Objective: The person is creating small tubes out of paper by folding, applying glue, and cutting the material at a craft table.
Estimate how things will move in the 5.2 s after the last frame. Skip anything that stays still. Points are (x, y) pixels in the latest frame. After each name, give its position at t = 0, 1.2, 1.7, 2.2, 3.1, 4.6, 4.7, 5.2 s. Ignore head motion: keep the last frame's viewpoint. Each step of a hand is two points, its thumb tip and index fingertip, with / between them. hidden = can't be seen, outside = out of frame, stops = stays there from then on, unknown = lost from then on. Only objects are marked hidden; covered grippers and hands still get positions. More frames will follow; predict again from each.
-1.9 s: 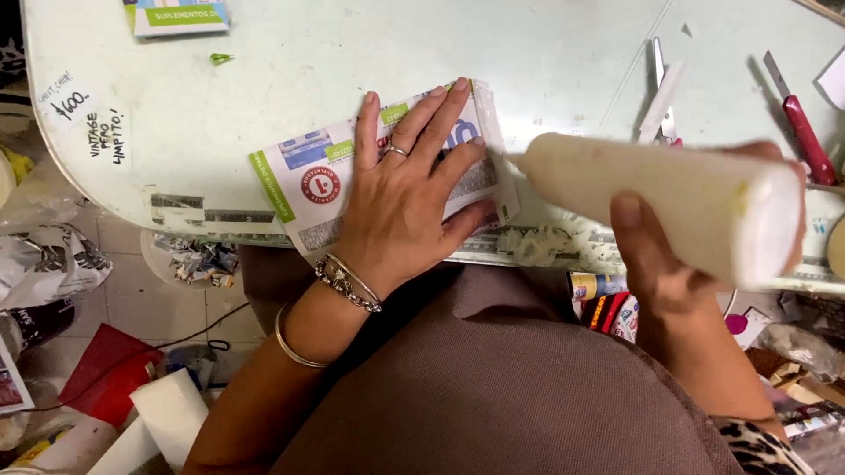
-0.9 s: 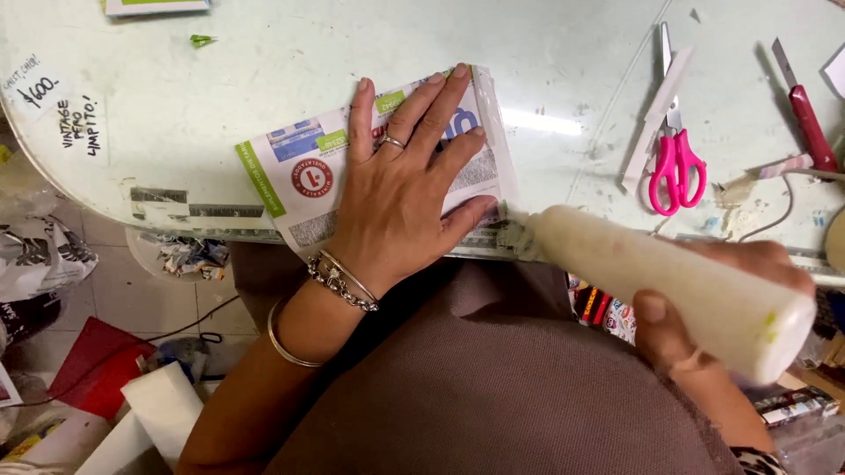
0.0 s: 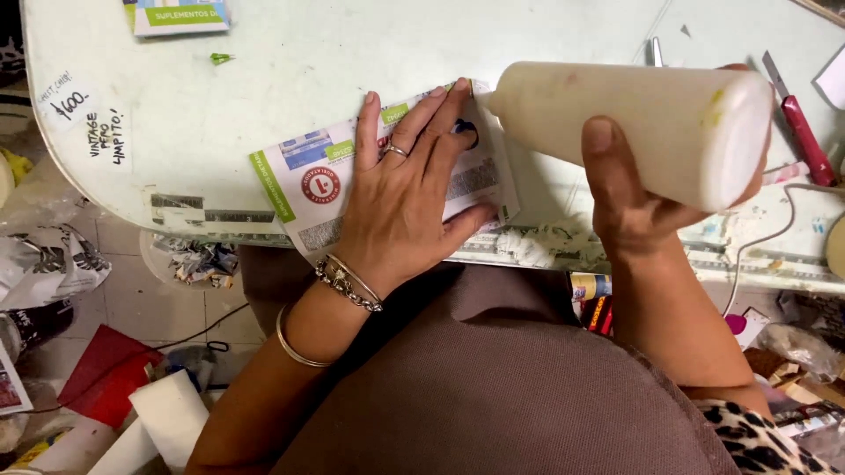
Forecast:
folded QUELAT paper leaflet: (383, 172) (347, 143) (362, 151) (376, 151) (372, 151) (342, 147) (342, 142) (346, 141)
white plastic glue bottle: (627, 128) (681, 152) (572, 176) (713, 116) stops
pink-handled scissors: (656, 55) (656, 55) (656, 55) (656, 55) (777, 132) (741, 146) stops
small pinkish scraper: (784, 173) (784, 173) (784, 173) (784, 173) hidden (497, 42) (498, 43) (524, 157)
left hand: (494, 207)/(468, 143) (424, 228)/(436, 174) (429, 209)/(442, 179) (429, 211)/(440, 181) (433, 212)/(445, 180) (414, 205)/(430, 170) stops
right hand: (598, 131)/(761, 132) (719, 102)/(742, 82) (595, 124)/(622, 64) (700, 129)/(721, 109) (793, 118)/(826, 105) (494, 82)/(494, 88) (503, 97)/(501, 99) (528, 206)/(514, 197)

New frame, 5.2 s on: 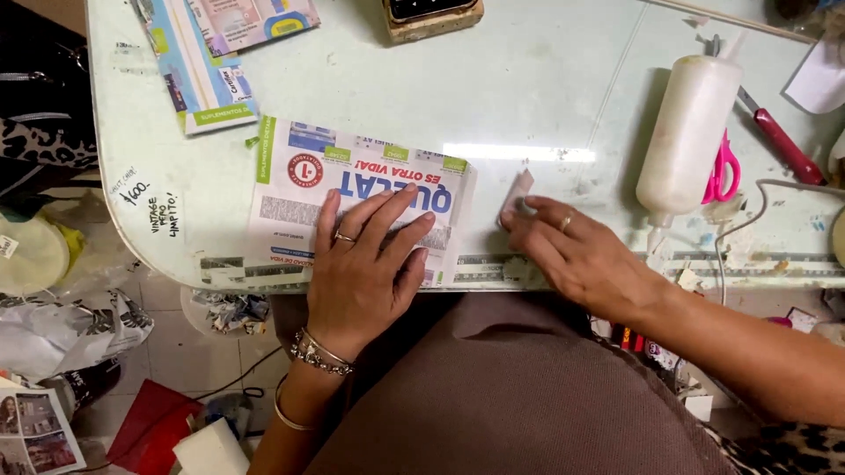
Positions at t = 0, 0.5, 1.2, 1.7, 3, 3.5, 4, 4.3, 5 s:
folded QUELAT paper leaflet: (359, 202) (362, 211) (375, 208) (367, 208) (403, 197) (406, 171) (407, 173) (402, 178) (407, 184)
small pinkish scraper: (516, 197) (545, 248) hidden hidden hidden (734, 206) stops
left hand: (422, 248)/(432, 218) (431, 262)/(435, 227) (467, 295)/(448, 227) (465, 305)/(442, 240) (465, 312)/(450, 250) (436, 282)/(416, 233) (443, 288)/(430, 260) (436, 283)/(422, 257) (427, 284)/(423, 274)
right hand: (525, 240)/(511, 233) (561, 287)/(551, 275) (801, 196)/(814, 183) (782, 192)/(783, 189) (509, 226)/(488, 188) (490, 286)/(491, 202) (471, 298)/(475, 231) (457, 303)/(452, 238) (453, 284)/(449, 256)

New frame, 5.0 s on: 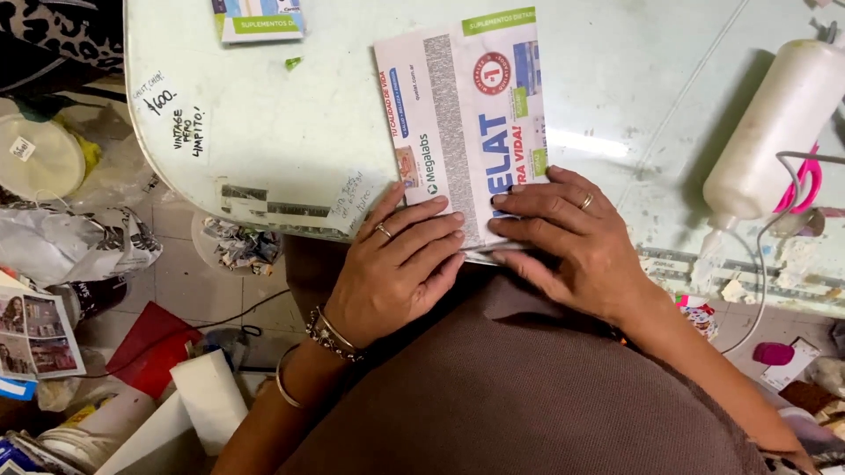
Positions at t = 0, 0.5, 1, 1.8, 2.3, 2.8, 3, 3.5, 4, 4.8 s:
folded QUELAT paper leaflet: (462, 136) (462, 133) (462, 133) (471, 147) (497, 177) (512, 186) (518, 187) (527, 140) (505, 135) (488, 136)
left hand: (465, 250)/(463, 239) (438, 240)/(467, 225) (445, 249)/(467, 239) (446, 262)/(445, 256) (474, 294)/(480, 287) (474, 297)/(457, 293) (467, 293)/(456, 290) (396, 228)/(394, 201) (463, 235)/(445, 183) (488, 244)/(447, 182)
right hand: (492, 255)/(494, 224) (486, 237)/(488, 198) (493, 234)/(495, 188) (520, 244)/(525, 224) (535, 271)/(513, 257) (631, 262)/(605, 241) (627, 263)/(605, 246) (614, 228)/(618, 218) (581, 225)/(579, 223) (540, 228)/(535, 228)

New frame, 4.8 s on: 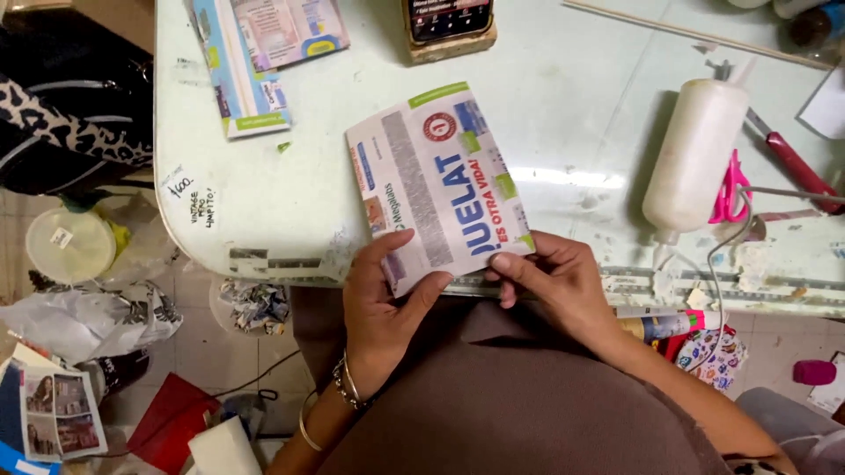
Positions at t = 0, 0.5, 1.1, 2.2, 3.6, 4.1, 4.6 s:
folded QUELAT paper leaflet: (438, 187) (438, 188) (444, 192) (437, 198) (343, 161) (346, 162) (337, 158)
left hand: (449, 275)/(408, 227) (449, 275)/(428, 244) (460, 278)/(432, 242) (453, 281)/(429, 248) (363, 254)/(367, 243) (362, 259)/(366, 227) (351, 252)/(349, 224)
right hand: (495, 258)/(492, 258) (504, 258)/(495, 260) (486, 275)/(477, 264) (494, 274)/(483, 267) (433, 103)/(431, 83) (439, 101)/(438, 106) (367, 288)/(353, 259)

